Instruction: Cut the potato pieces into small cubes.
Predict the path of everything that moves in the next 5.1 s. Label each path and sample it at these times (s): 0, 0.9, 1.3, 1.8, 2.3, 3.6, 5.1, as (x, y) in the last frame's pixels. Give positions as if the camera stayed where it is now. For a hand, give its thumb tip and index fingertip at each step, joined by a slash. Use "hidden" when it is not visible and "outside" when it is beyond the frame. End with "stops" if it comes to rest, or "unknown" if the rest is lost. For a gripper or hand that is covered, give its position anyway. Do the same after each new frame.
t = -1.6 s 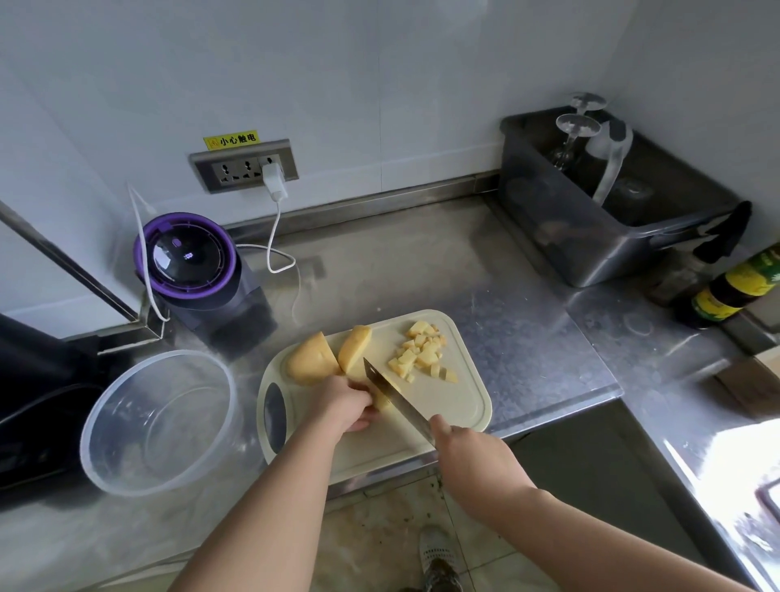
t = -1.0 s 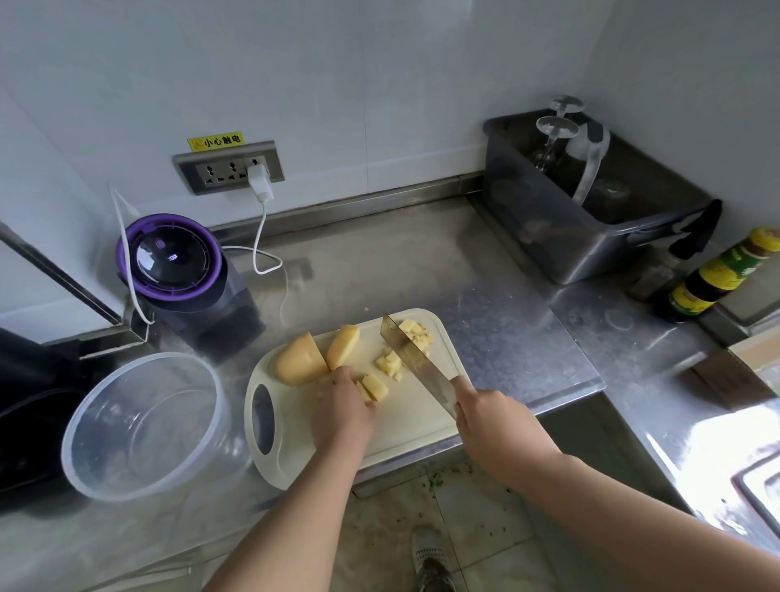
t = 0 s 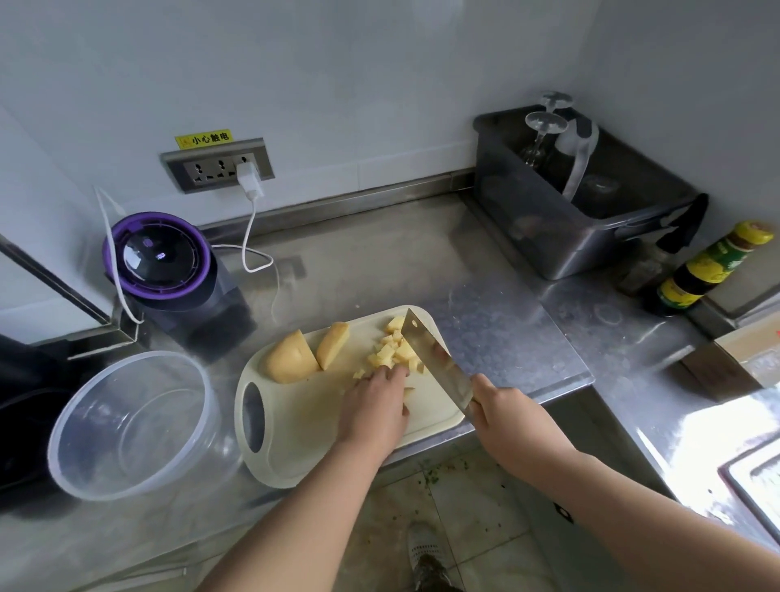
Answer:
kitchen knife with black handle: (448, 372) (452, 376) (442, 393) (435, 404) (439, 398) (443, 374) (458, 373)
small stack of potato strips: (397, 394) (403, 399) (399, 385) (393, 387) (393, 382) (367, 392) (359, 405)
left hand: (401, 392)/(406, 360) (412, 399)/(398, 367) (405, 386)/(394, 371) (400, 388)/(386, 376) (400, 381)/(386, 368) (367, 397)/(360, 382) (367, 338)/(390, 341)
right hand: (481, 398)/(481, 405) (483, 401)/(483, 403) (476, 420)/(471, 419) (485, 433)/(462, 422) (489, 427)/(468, 418) (477, 390)/(479, 396) (493, 380)/(452, 359)

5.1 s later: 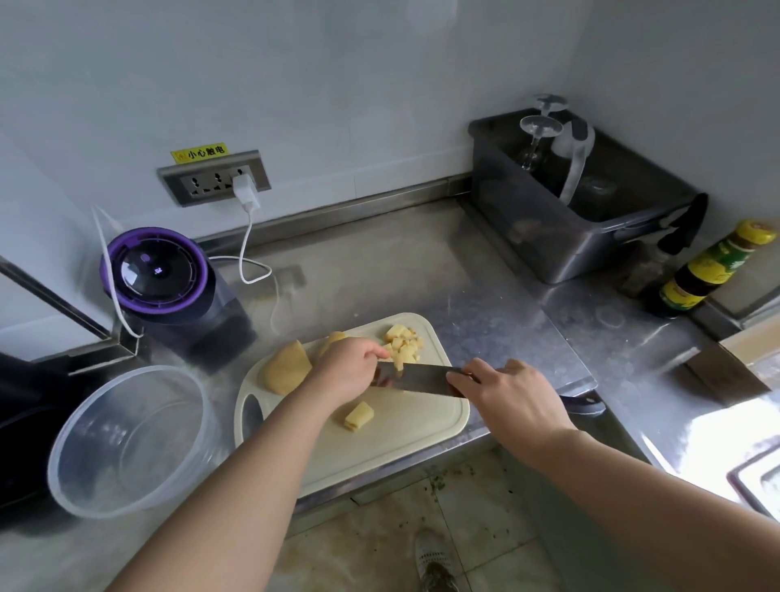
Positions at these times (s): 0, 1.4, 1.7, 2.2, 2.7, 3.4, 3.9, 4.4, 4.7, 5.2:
kitchen knife with black handle: (457, 382) (404, 414) (395, 408) (392, 407) (389, 414) (399, 408) (383, 423) (388, 425) (419, 386) (419, 382)
small stack of potato strips: (358, 416) (359, 415) (358, 401) (356, 401) (355, 404) (355, 403) (347, 408) (348, 411) (370, 388) hidden
left hand: (365, 348)/(389, 350) (359, 423)/(351, 400) (355, 404)/(350, 392) (363, 406)/(355, 394) (359, 404)/(351, 395) (357, 405)/(350, 395) (353, 405)/(341, 400) (351, 407)/(343, 397) (366, 393)/(361, 379) (343, 348)/(325, 333)
right hand: (492, 389)/(451, 368) (451, 430)/(424, 416) (435, 429)/(411, 407) (446, 433)/(411, 405) (442, 437)/(407, 408) (447, 442)/(418, 415) (435, 452)/(406, 426) (441, 453)/(414, 438) (454, 413)/(438, 397) (452, 400)/(440, 388)

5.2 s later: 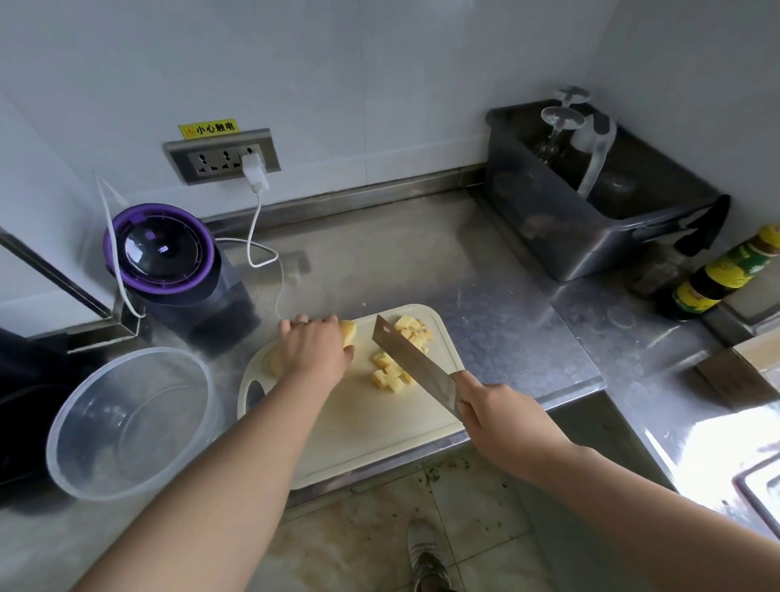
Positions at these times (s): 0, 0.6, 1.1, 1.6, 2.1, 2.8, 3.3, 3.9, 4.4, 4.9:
kitchen knife with black handle: (430, 375) (434, 377) (413, 366) (424, 374) (427, 366) (393, 408) (392, 389) (385, 401) (379, 402) (373, 404)
thick potato wedge: (345, 332) (321, 339) (336, 412) (334, 420) (334, 420) (341, 410) stops
left hand: (351, 337)/(332, 321) (326, 344)/(314, 322) (339, 409)/(338, 379) (303, 367)/(326, 362) (362, 340)/(387, 333) (349, 403)/(336, 396) (355, 397)/(346, 398) (350, 399)/(344, 395) stops
right hand: (464, 395)/(452, 381) (455, 366)/(434, 359) (441, 359)/(411, 353) (472, 380)/(439, 378) (476, 381)/(448, 378) (427, 418)/(414, 413) (431, 403)/(416, 393) (431, 419)/(410, 404) (432, 424)/(405, 405) (432, 430)/(401, 411)

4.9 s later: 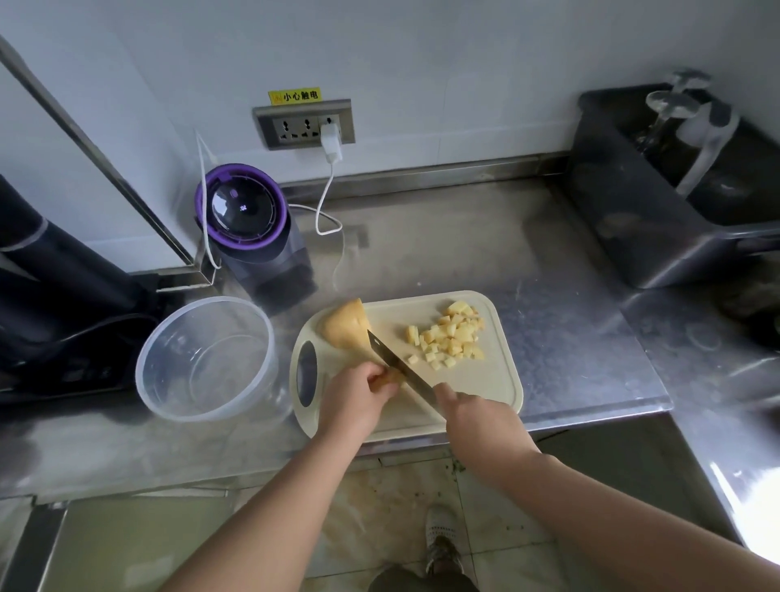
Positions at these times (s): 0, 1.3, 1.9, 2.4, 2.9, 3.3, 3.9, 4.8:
right hand: (473, 417)/(444, 393) (477, 420)/(449, 389) (466, 422)/(441, 396) (470, 416)/(447, 392) (471, 427)/(442, 402) (455, 424)/(431, 398) (468, 419)/(440, 392) (448, 420)/(425, 395)

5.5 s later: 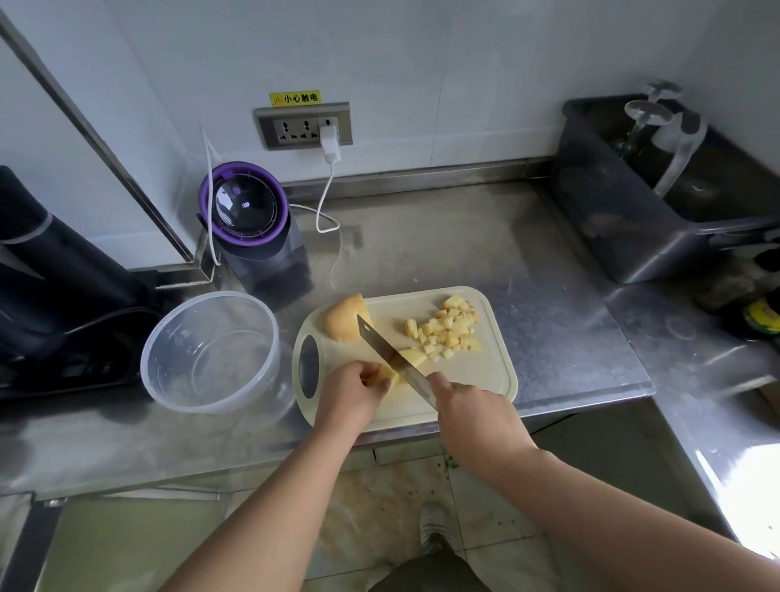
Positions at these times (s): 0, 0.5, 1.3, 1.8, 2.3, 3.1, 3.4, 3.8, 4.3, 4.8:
kitchen knife with black handle: (411, 372) (419, 378) (481, 363) (436, 343) (439, 300) (482, 305) (454, 323) (453, 351) (452, 357) (443, 360)
thick potato wedge: (390, 372) (389, 378) (389, 378) (389, 378) (389, 378) (413, 359) (414, 360) (408, 361) (408, 362) (401, 356)
left hand: (386, 370)/(374, 360) (350, 304)/(376, 293) (402, 264)/(403, 271) (380, 327)/(382, 325) (411, 337)/(413, 337) (416, 363)/(404, 341) (419, 363)/(409, 339) (421, 361)/(406, 348) (423, 359)/(404, 349) (405, 353)/(399, 345)
right hand: (455, 401)/(432, 376) (504, 440)/(456, 401) (512, 369)/(486, 351) (417, 393)/(439, 324) (436, 344)/(451, 295) (481, 342)/(495, 293) (470, 353)/(464, 322) (484, 369)/(473, 367) (486, 375)/(471, 371) (476, 372)/(457, 360)

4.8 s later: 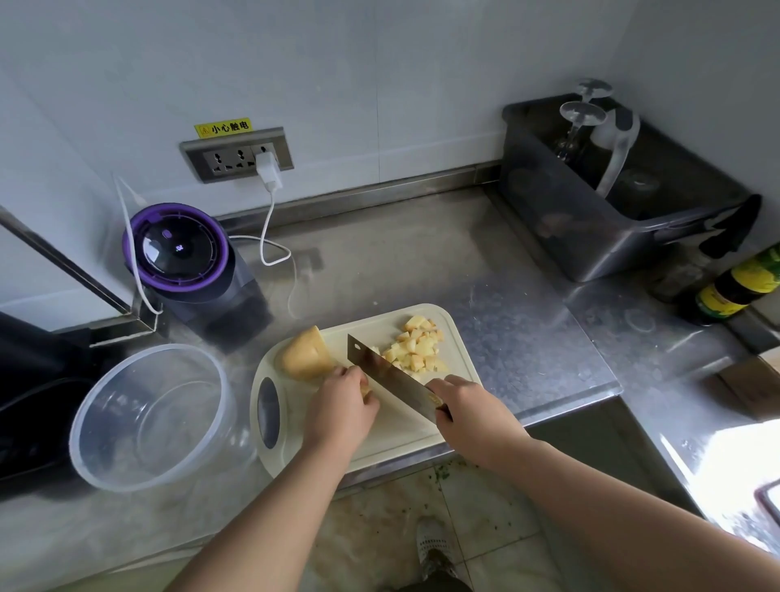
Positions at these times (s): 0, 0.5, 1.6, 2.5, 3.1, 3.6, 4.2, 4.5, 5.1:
kitchen knife with black handle: (408, 388) (412, 384) (371, 416) (447, 383) (371, 409) (371, 415) (359, 410) stops
thick potato wedge: (364, 389) (359, 395) (348, 410) (351, 415) (349, 412) (349, 409) (348, 405) (350, 406) (350, 413)
left hand: (369, 386)/(362, 376) (374, 385)/(356, 357) (349, 408)/(339, 412) (380, 350)/(391, 376) (347, 412)/(336, 405) (350, 410)/(340, 408) (353, 411)/(343, 407) (352, 409)/(341, 406) (303, 406)/(306, 385)
right hand: (442, 398)/(423, 386) (446, 396)/(427, 384) (425, 438)/(393, 410) (512, 442)/(467, 405) (428, 428)/(402, 409) (432, 438)/(396, 408) (419, 436)/(388, 415) (423, 436)/(391, 412) (426, 441)/(389, 410)

